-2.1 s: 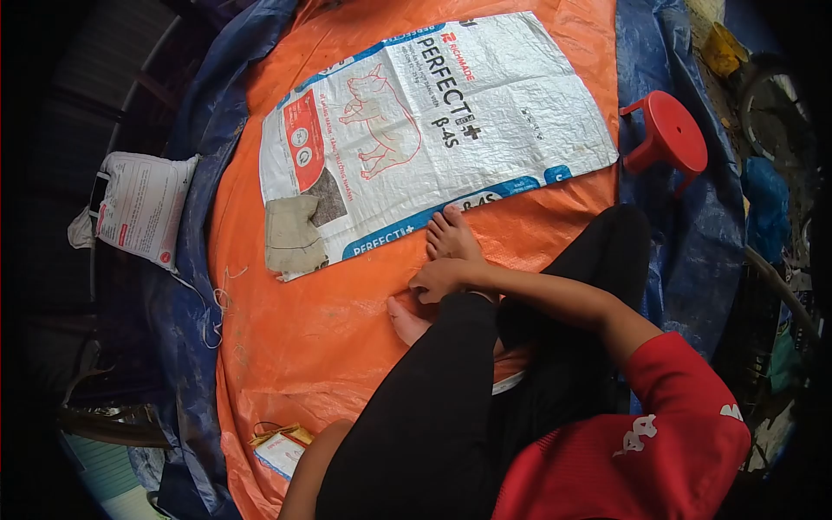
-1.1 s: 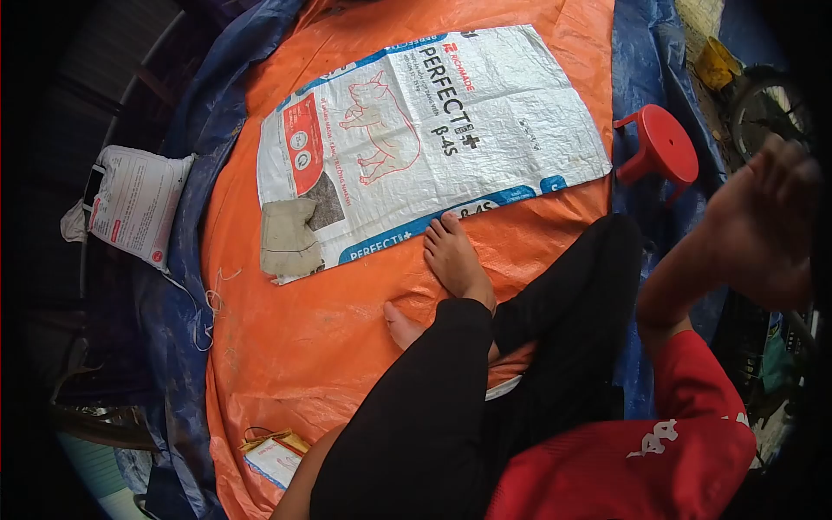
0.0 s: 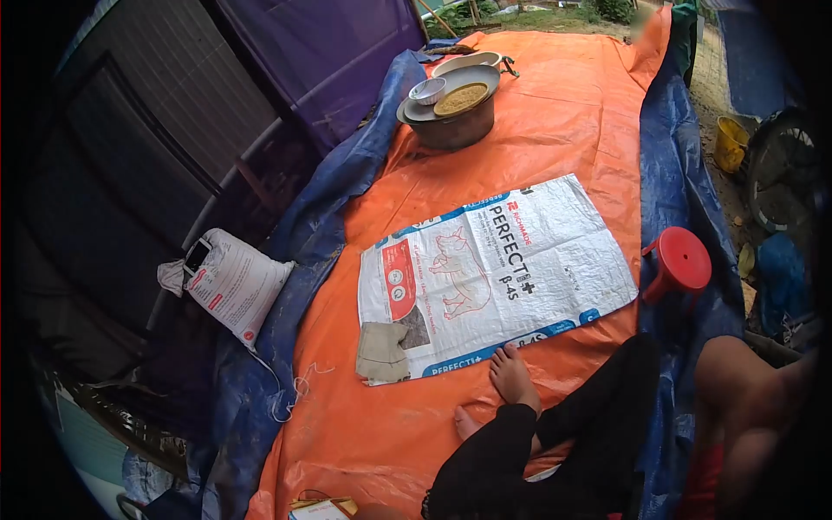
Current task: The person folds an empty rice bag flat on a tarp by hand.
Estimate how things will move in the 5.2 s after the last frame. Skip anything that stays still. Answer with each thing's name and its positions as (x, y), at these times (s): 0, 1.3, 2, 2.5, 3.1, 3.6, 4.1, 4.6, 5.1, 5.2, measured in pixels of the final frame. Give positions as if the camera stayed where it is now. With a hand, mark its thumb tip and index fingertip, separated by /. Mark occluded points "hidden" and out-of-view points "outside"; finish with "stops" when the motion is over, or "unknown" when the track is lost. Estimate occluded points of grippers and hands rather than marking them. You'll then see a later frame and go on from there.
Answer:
left hand: (512, 352)/(508, 352) (511, 351)/(507, 351) (515, 349)/(512, 350) (511, 353)/(507, 352) outside unknown
right hand: (776, 325)/(770, 313) (788, 365)/(787, 351) (792, 376)/(792, 361) unknown

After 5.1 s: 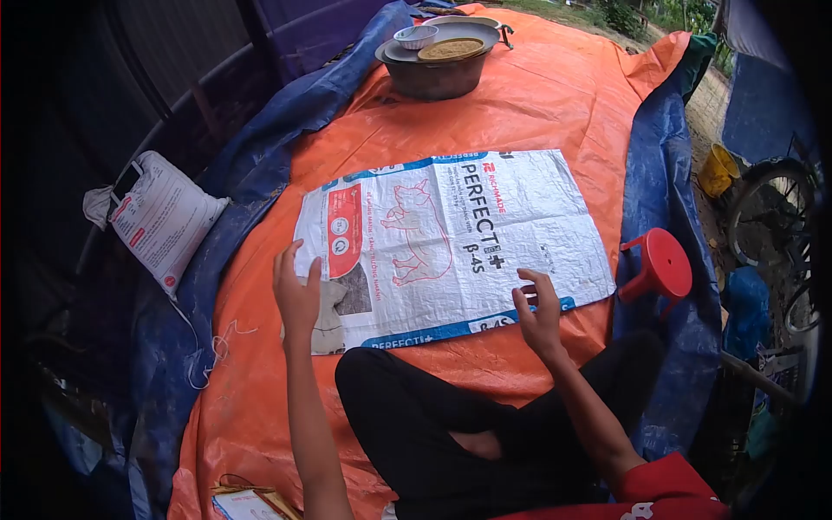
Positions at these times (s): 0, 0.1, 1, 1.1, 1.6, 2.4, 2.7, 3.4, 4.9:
folded beige cloth: (317, 316) (312, 313) (427, 280) (403, 277) (298, 300) (426, 247) (330, 263) (327, 295) (363, 247)
left hand: (316, 261)/(300, 244) (342, 297)/(310, 277) (443, 276)/(423, 255) (417, 269)/(398, 252) (308, 288)/(299, 274) (437, 237)/(425, 217) (340, 251)/(325, 238) (349, 289)/(322, 270) (375, 236)/(360, 221)
right hand: (518, 294)/(519, 275) (517, 304)/(517, 289) (507, 303)/(509, 283) (507, 301)/(509, 281) (509, 300)/(512, 279) (508, 300)/(510, 280) (509, 300)/(511, 279) (505, 301)/(516, 281) (494, 267)/(503, 245)

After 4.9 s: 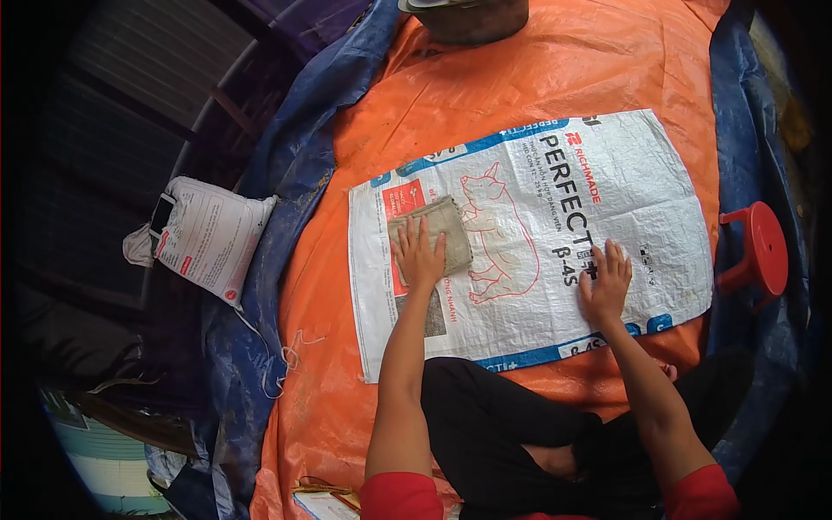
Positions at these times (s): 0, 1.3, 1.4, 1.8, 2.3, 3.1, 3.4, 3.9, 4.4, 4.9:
folded beige cloth: (430, 242) (519, 248) (533, 236) (470, 210) (371, 258) (498, 190) (428, 196) (374, 248) (528, 187) (462, 165)
left hand: (442, 236)/(422, 217) (542, 281)/(545, 244) (558, 268)/(561, 231) (497, 218)/(489, 189) (399, 258)/(381, 238) (535, 191)/(522, 161) (459, 183)/(439, 167) (399, 236)/(387, 221) (570, 211)/(568, 179) (496, 157)/(476, 139)

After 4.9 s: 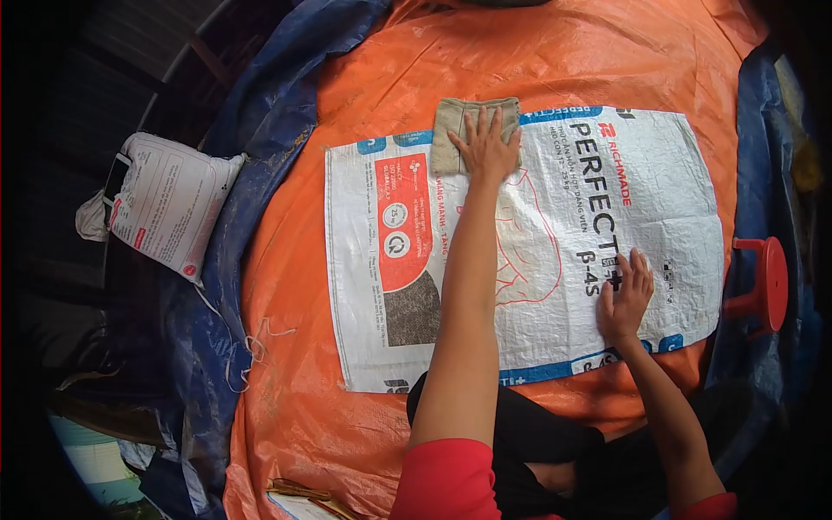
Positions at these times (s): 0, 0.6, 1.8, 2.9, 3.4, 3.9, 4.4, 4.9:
folded beige cloth: (476, 135) (354, 181) (395, 154) (525, 148) (347, 192) (560, 203) (454, 165) (352, 216)
left hand: (519, 132)/(497, 107) (381, 168)/(365, 154) (429, 143)/(410, 126) (559, 164)/(555, 129) (371, 180)/(350, 166) (577, 237)/(585, 185) (475, 176)/(465, 138) (384, 212)/(364, 185)

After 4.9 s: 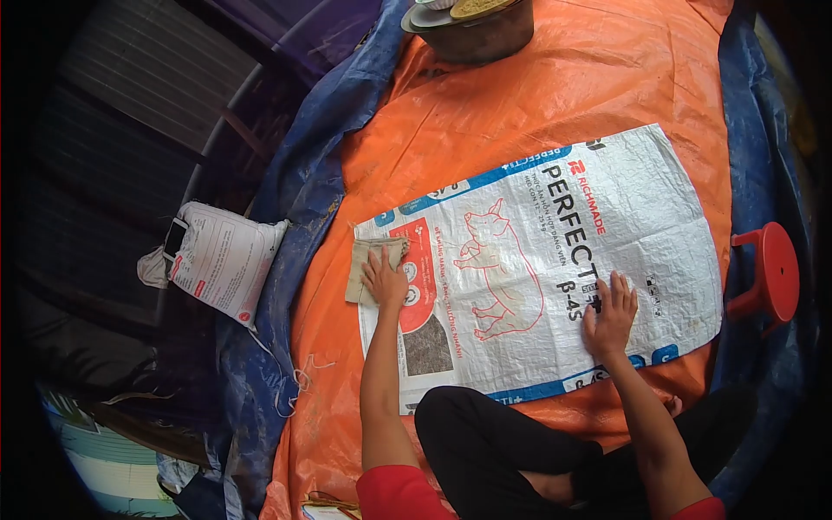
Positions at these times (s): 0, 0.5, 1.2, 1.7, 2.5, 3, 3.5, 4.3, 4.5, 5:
folded beige cloth: (376, 270) (547, 246) (366, 286) (530, 277) (374, 291) stops
left hand: (400, 266)/(383, 245) (574, 277)/(584, 238) (386, 278)/(371, 263) (555, 313)/(566, 275) (399, 295)/(383, 273) (395, 294)/(379, 282) stops

